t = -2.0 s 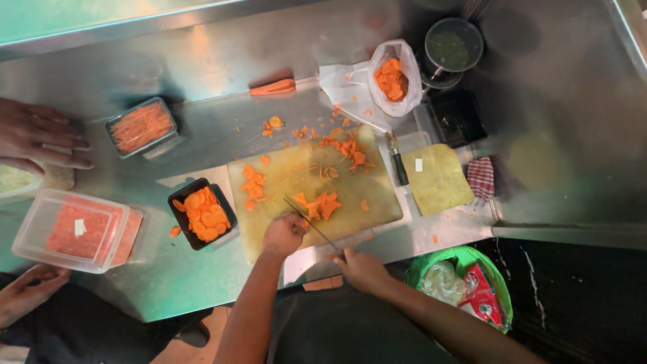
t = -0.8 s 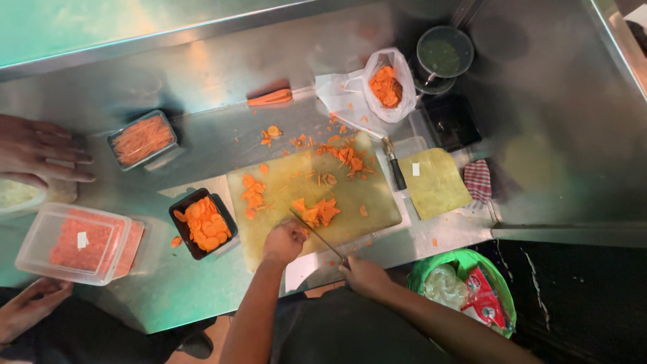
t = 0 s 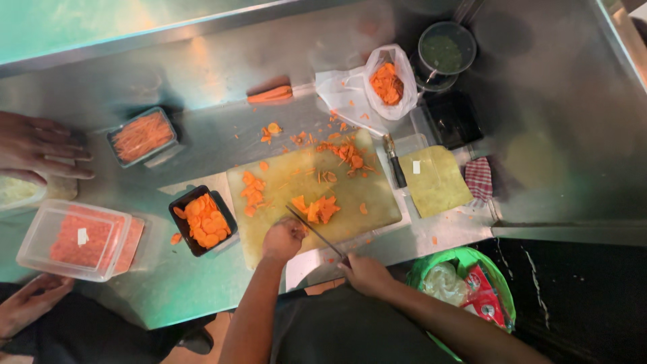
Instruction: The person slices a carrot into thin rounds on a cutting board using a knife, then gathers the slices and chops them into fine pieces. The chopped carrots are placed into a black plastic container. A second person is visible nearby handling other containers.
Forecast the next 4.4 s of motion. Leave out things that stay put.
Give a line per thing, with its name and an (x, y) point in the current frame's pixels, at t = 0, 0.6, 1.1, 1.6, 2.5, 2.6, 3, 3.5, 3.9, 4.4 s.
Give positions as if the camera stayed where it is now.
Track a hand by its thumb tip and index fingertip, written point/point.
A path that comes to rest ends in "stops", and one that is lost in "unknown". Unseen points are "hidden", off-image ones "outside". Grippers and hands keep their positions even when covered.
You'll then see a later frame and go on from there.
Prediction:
long knife with brown handle: (322, 239) (322, 239) (320, 241) (319, 242) (314, 228) (314, 230) (338, 205) (348, 192) stops
pile of thin carrot slices: (318, 209) (318, 209) (318, 209) (318, 209) (318, 209) (318, 209) (318, 209) (306, 211) (299, 214) (237, 217)
left hand: (303, 232)/(301, 231) (304, 231)/(301, 229) (305, 233)/(301, 230) (301, 232)/(301, 232) (281, 232)/(281, 213) (286, 234)/(288, 211) (278, 235)/(270, 216) (229, 270)/(213, 265) (217, 290)/(207, 284) (201, 267)/(198, 260)
right hand: (340, 266)/(349, 265) (337, 265)/(347, 263) (337, 266)/(347, 264) (335, 270)/(347, 268) (331, 258)/(341, 249) (330, 259)/(338, 249) (353, 234)/(361, 229) (304, 229)/(318, 192) (297, 216)/(302, 210) (239, 209)/(242, 205)

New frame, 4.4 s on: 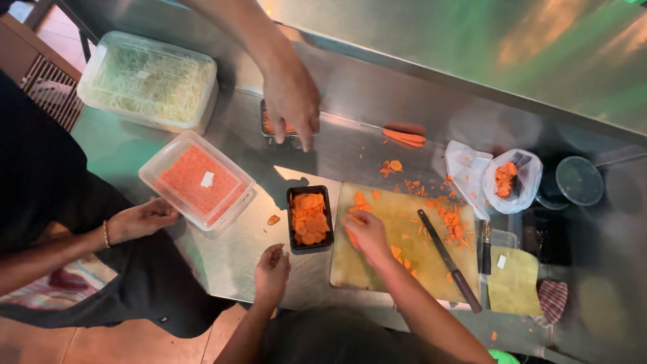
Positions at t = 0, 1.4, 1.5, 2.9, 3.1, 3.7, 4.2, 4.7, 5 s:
black plastic container of carrot slices: (309, 217) (307, 218) (306, 216) (330, 250) (335, 253) (324, 258) (331, 247) (354, 250) (373, 242)
clear plastic lid with white label: (502, 254) (502, 254) (502, 254) (502, 254) (502, 254) (502, 254) (505, 247) (513, 245) (513, 229)
left hand: (286, 255)/(283, 247) (294, 244)/(290, 247) (287, 245)/(284, 249) (318, 270)/(310, 276) (317, 260)/(304, 254) (299, 258)/(308, 249) (333, 241)/(330, 230) (328, 257)/(336, 243) (344, 246)/(343, 227)
right hand: (347, 222)/(348, 219) (382, 274)/(392, 250) (371, 280)/(382, 248) (355, 251)/(348, 242) (352, 264)/(348, 251) (415, 263)/(413, 258) (504, 270)/(515, 271) (508, 253)/(547, 252) (525, 241)/(528, 234)

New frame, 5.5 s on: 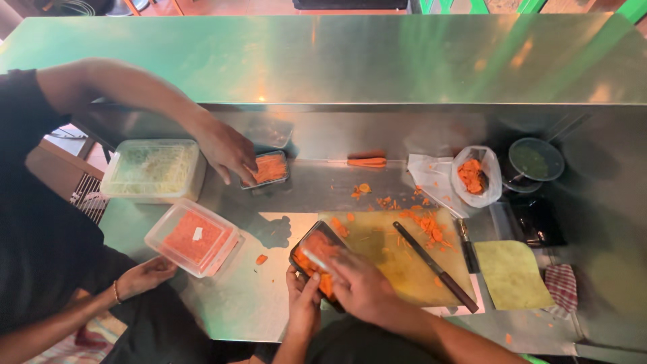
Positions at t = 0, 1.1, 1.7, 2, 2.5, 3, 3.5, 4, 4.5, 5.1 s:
long knife with brown handle: (435, 266) (435, 266) (435, 266) (435, 266) (435, 266) (435, 266) (435, 266) (435, 266) (431, 255) (411, 262)
black plastic container of carrot slices: (321, 263) (319, 256) (336, 251) (353, 272) (342, 267) (314, 245) (281, 179) (279, 142) stops
clear plastic lid with white label: (326, 253) (317, 255) (336, 247) (353, 268) (341, 264) (313, 242) (281, 180) (276, 142) stops
left hand: (314, 276)/(304, 258) (305, 267)/(300, 251) (290, 262)/(299, 258) (309, 264)/(314, 271) (302, 257)/(323, 263) (286, 250)/(300, 249) (256, 182)/(270, 191) (258, 172)/(253, 177) (318, 277)/(316, 274) (284, 273)/(273, 265)
right hand: (336, 279)/(328, 253) (352, 251)/(340, 245) (372, 235)/(355, 236) (375, 244)/(362, 245) (367, 241)/(359, 247) (356, 235)/(339, 243) (373, 267)/(374, 267) (396, 292)/(402, 292) (443, 285)/(450, 273) (425, 295)/(435, 281)

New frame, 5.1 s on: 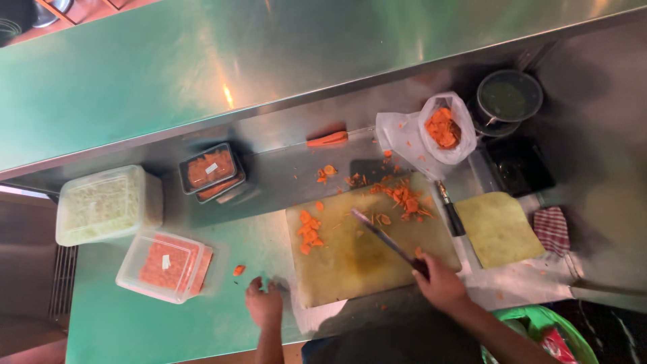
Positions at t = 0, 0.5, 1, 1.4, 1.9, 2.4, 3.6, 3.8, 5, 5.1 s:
long knife with brown handle: (394, 247) (398, 268) (462, 227) (476, 217) (474, 217) (466, 225) (418, 248) (425, 254) (402, 269) (401, 270)
small heap of carrot offcuts: (309, 231) (309, 231) (309, 231) (309, 231) (309, 231) (309, 231) (317, 210) (331, 217) (362, 261) (362, 264)
pile of carrot peel scraps: (404, 198) (404, 198) (404, 198) (404, 198) (375, 179) (362, 164) stops
left hand: (272, 283)/(259, 278) (293, 243)/(274, 232) (390, 241)/(344, 216) (366, 159)/(334, 140) (391, 201)/(396, 196) (393, 225)/(402, 206) (339, 215)/(324, 193) (348, 221)/(335, 201) (349, 268)/(353, 251) (350, 265)/(358, 252)
right hand: (416, 275)/(424, 258) (426, 289)/(425, 274) (469, 259)/(470, 252) (488, 265)/(491, 260) (484, 266)/(486, 261) (481, 274)/(485, 270) (445, 292)/(447, 284) (451, 298)/(453, 291) (411, 304)/(422, 297) (411, 303)/(423, 296)

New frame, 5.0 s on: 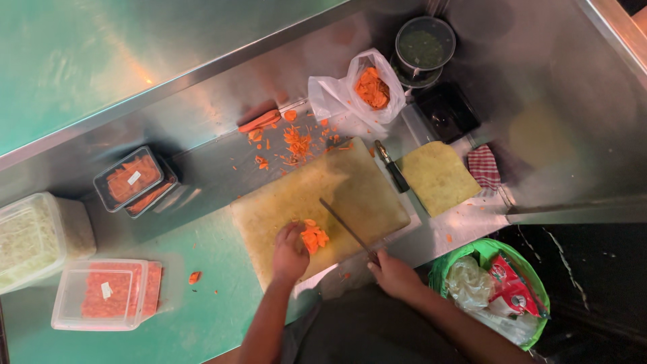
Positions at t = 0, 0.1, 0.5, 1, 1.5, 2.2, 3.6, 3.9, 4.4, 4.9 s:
long knife with brown handle: (354, 235) (353, 236) (341, 233) (332, 235) (331, 229) (340, 242) (332, 232) stops
small heap of carrot offcuts: (313, 237) (313, 239) (317, 236) (316, 235) (317, 236) (313, 233) (319, 227) (316, 224) stops
left hand: (304, 247)/(304, 229) (303, 243)/(308, 229) (306, 239)/(316, 231) (316, 239)/(322, 234) (317, 242)/(322, 240) (322, 235)/(327, 231) (320, 236)/(325, 234) stops
right hand: (369, 265)/(379, 255) (369, 264)/(379, 255) (357, 262)/(366, 259) (353, 265)/(361, 261) (351, 265)/(358, 263) (352, 266)/(360, 262) (347, 271)/(354, 267) (344, 271)/(355, 267) stops

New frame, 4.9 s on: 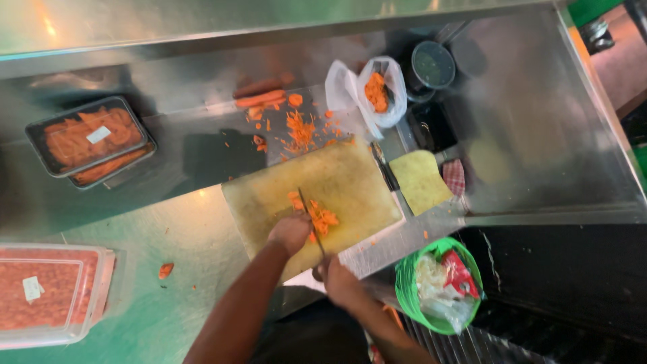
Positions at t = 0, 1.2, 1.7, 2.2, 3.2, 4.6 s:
long knife with brown handle: (315, 233) (368, 233) (324, 233) (320, 248) (313, 235) (308, 239)
small heap of carrot offcuts: (317, 216) (310, 224) (316, 243) (310, 239) (318, 239) (309, 233)
left hand: (304, 231)/(306, 231) (327, 215)/(319, 212) (317, 256)/(318, 233) (315, 250)/(315, 241) (315, 250)/(314, 239) (306, 246)/(304, 243)
right hand: (323, 271)/(332, 268) (379, 268)/(386, 270) (336, 267)/(340, 263) (329, 279)/(330, 279) (317, 271)/(324, 267) (319, 274)/(323, 269)

